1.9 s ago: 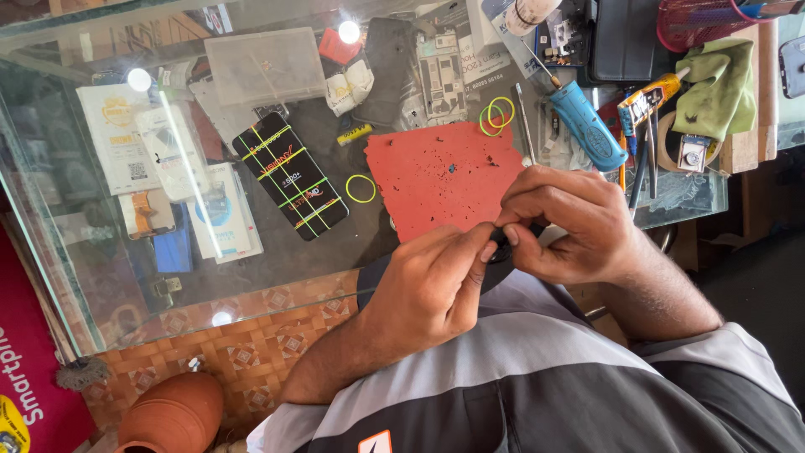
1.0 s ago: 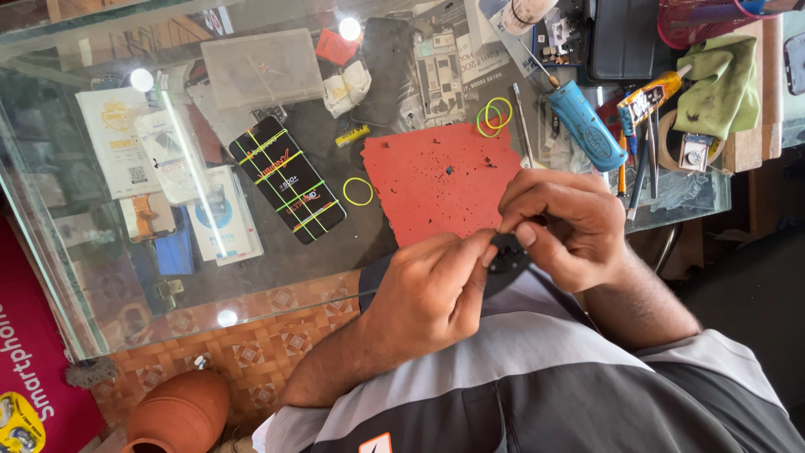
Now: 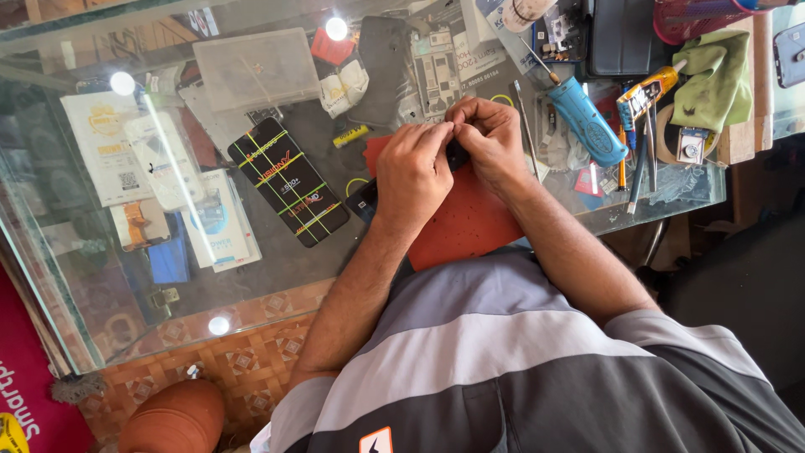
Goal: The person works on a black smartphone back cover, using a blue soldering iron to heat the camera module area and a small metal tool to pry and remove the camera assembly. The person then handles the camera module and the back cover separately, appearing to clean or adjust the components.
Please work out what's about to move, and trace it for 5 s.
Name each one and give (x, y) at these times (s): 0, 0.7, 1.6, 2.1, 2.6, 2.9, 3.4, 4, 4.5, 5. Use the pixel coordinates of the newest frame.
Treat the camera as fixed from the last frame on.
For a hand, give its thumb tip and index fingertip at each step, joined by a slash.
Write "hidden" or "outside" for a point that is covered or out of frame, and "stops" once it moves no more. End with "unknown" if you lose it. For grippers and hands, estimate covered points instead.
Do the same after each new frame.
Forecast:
black phone back cover: (406, 179) (408, 179) (409, 181) (410, 181) (414, 181) (412, 180) (417, 177) (424, 176) (450, 158) (462, 159)
left hand: (442, 136)/(446, 125) (445, 135)/(449, 126) (442, 143)/(449, 125) (447, 138)/(452, 124) (449, 134)/(449, 124) (445, 132)/(447, 122) (447, 127)/(443, 113) (445, 125)/(442, 113) (416, 114)/(415, 98) (430, 120)/(427, 109)
right hand: (452, 122)/(453, 126) (460, 126)/(455, 119) (453, 124)/(461, 118) (461, 124)/(463, 120) (463, 121)/(459, 123) (453, 124)/(460, 119) (456, 119)/(471, 119) (459, 113)/(472, 108) (495, 107)/(499, 111) (461, 111)/(475, 110)

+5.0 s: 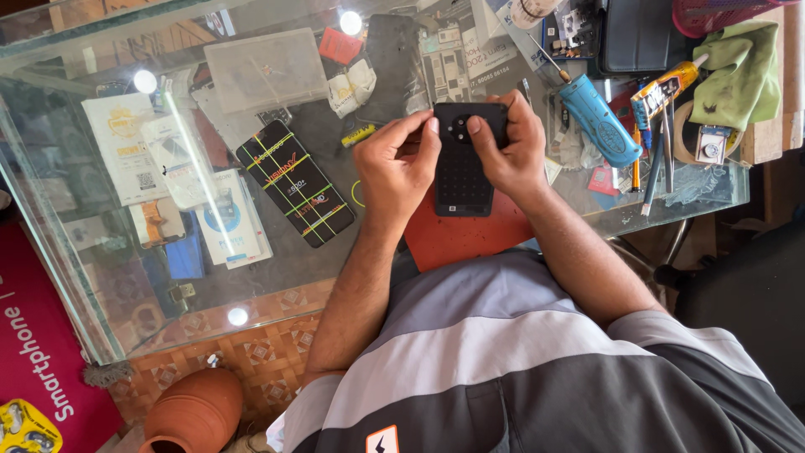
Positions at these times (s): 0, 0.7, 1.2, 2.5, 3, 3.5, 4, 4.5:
black phone back cover: (467, 160) (464, 163) (462, 167) (454, 147) (454, 147) (453, 147) (451, 145) (449, 154)
thin metal pry tool: (528, 96) (528, 96) (528, 96) (438, 171) (425, 174) (421, 170) (418, 170) (455, 150)
left hand: (433, 121)/(431, 110) (429, 123)/(430, 115) (429, 127)/(427, 115) (444, 178)/(390, 133) (429, 186)/(393, 133) stops
right hand: (466, 111)/(480, 110) (470, 125)/(489, 126) (464, 136)/(481, 128) (470, 202)/(444, 174) (458, 208)/(437, 174) (456, 203)/(434, 173) (449, 197)/(423, 165) (469, 153)/(449, 129)

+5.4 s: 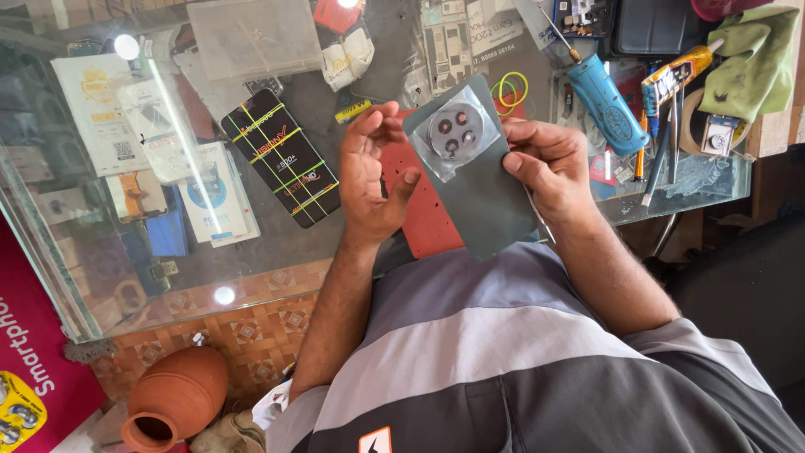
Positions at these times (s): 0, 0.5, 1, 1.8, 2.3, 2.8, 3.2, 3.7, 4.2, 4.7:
black phone back cover: (469, 169) (463, 167) (426, 169) (428, 190) (427, 190) (424, 190) (422, 189) (420, 191) (422, 195) (419, 205)
blue soldering iron: (605, 102) (605, 102) (605, 102) (610, 95) (541, 143) (480, 183) (470, 192) (465, 191) (446, 210) (432, 220)
thin metal pry tool: (538, 216) (508, 156) (514, 131) (525, 92) stops
left hand: (418, 171)/(376, 115) (407, 176)/(386, 124) (437, 167)/(427, 109) (421, 151)/(434, 138) (419, 148)/(430, 138) (414, 150)/(416, 162) (412, 147)/(416, 163) (408, 144)/(405, 125) (403, 139)/(409, 127) (391, 143)/(421, 132)
right hand: (509, 160)/(498, 136) (503, 165)/(501, 140) (481, 154)/(480, 122) (593, 91)/(618, 61) (533, 132)/(530, 92) (478, 196)/(469, 143) (470, 204)/(461, 152) (464, 202)/(462, 152) (441, 218)/(442, 162) (430, 224)/(423, 167)

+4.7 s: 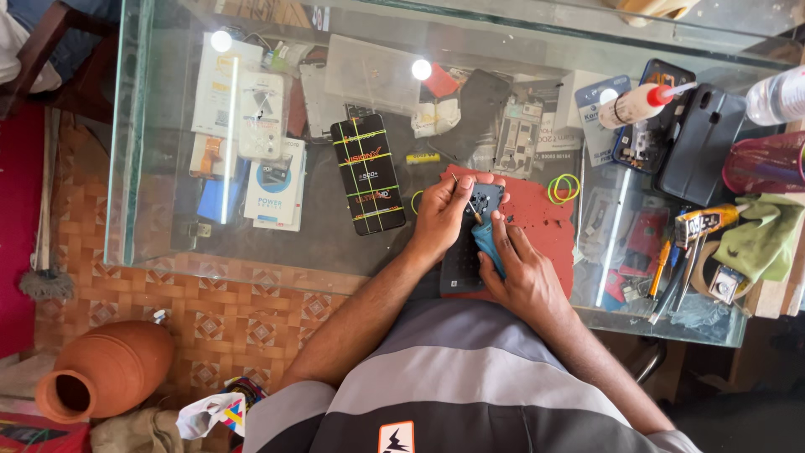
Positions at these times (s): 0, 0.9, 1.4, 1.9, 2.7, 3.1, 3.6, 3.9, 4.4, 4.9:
black phone back cover: (468, 238) (477, 232) (474, 230) (478, 230) (505, 248) (511, 258) (514, 257) (514, 258) (509, 241) (484, 223)
blue soldering iron: (489, 248) (493, 245) (490, 242) (518, 235) (577, 214) stops
left hand: (467, 178)/(491, 179) (481, 182)/(500, 169) (476, 179)/(495, 172) (474, 173)/(486, 171) (519, 228)/(526, 210) (529, 243)/(538, 227) (529, 238)/(536, 223) (535, 242)/(541, 226) (518, 234)/(521, 229) (490, 214)/(517, 245)
right hand: (478, 254)/(494, 204) (484, 253)/(499, 209) (482, 250)/(500, 205) (513, 240)/(536, 198) (536, 218)/(545, 206) (547, 239)/(551, 230) (543, 239)/(557, 228) (557, 234)/(558, 229) (553, 210)/(551, 219) (559, 208)/(564, 175)

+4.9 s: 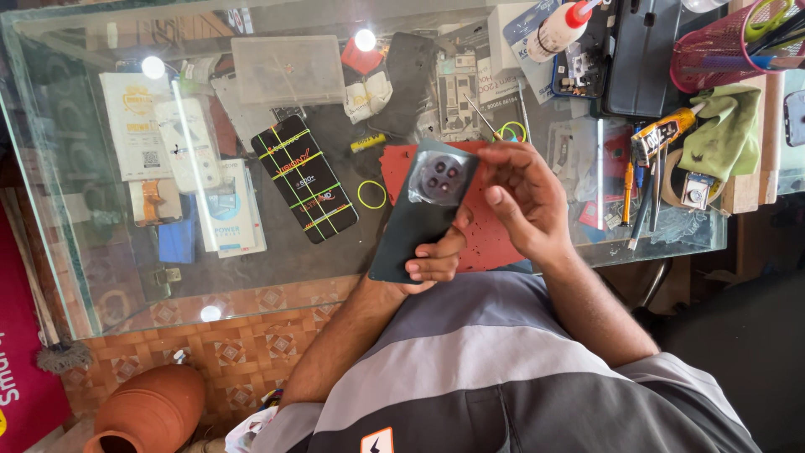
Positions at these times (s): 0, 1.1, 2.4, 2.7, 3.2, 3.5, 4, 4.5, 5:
black phone back cover: (421, 211) (419, 188) (416, 197) (412, 203) (415, 197) (411, 205) stops
left hand: (427, 200)/(459, 226) (392, 190)/(403, 184) (372, 203)/(372, 192) (368, 206)/(361, 199) (371, 205)/(368, 204) (372, 202)/(363, 207) (363, 203)/(364, 214) (361, 208)/(365, 213) (377, 213)/(366, 217)
right hand: (484, 182)/(482, 144) (501, 171)/(437, 178) (454, 240)/(444, 252) (455, 242)/(451, 255) (460, 234)/(475, 250) (455, 243)/(449, 258) (456, 232)/(435, 252) (456, 244)/(446, 246) (460, 254)/(485, 256)

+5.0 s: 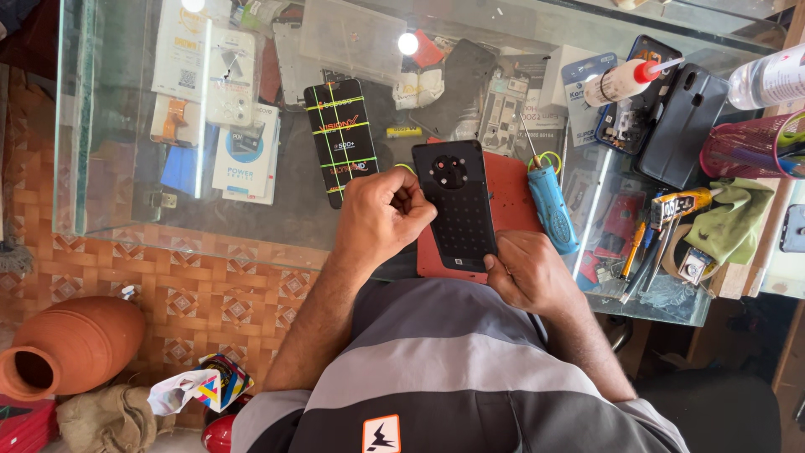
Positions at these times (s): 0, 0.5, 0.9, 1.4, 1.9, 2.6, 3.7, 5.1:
black phone back cover: (457, 206) (466, 208) (479, 209) (488, 187) (485, 230) (483, 251) (482, 233) (518, 212)
left hand: (423, 199)/(413, 199) (421, 198)/(415, 205) (386, 181)/(394, 195) (460, 198)/(460, 172) (450, 203)/(457, 182) (486, 236)/(467, 236) (496, 231)/(483, 198) (525, 227)/(527, 194)
right hand: (488, 260)/(512, 268) (507, 257)/(505, 264) (526, 260)/(513, 263) (512, 245)/(496, 252) (531, 201)/(550, 177) (502, 230)/(500, 223) (519, 207)/(511, 210) (539, 220)/(544, 216)

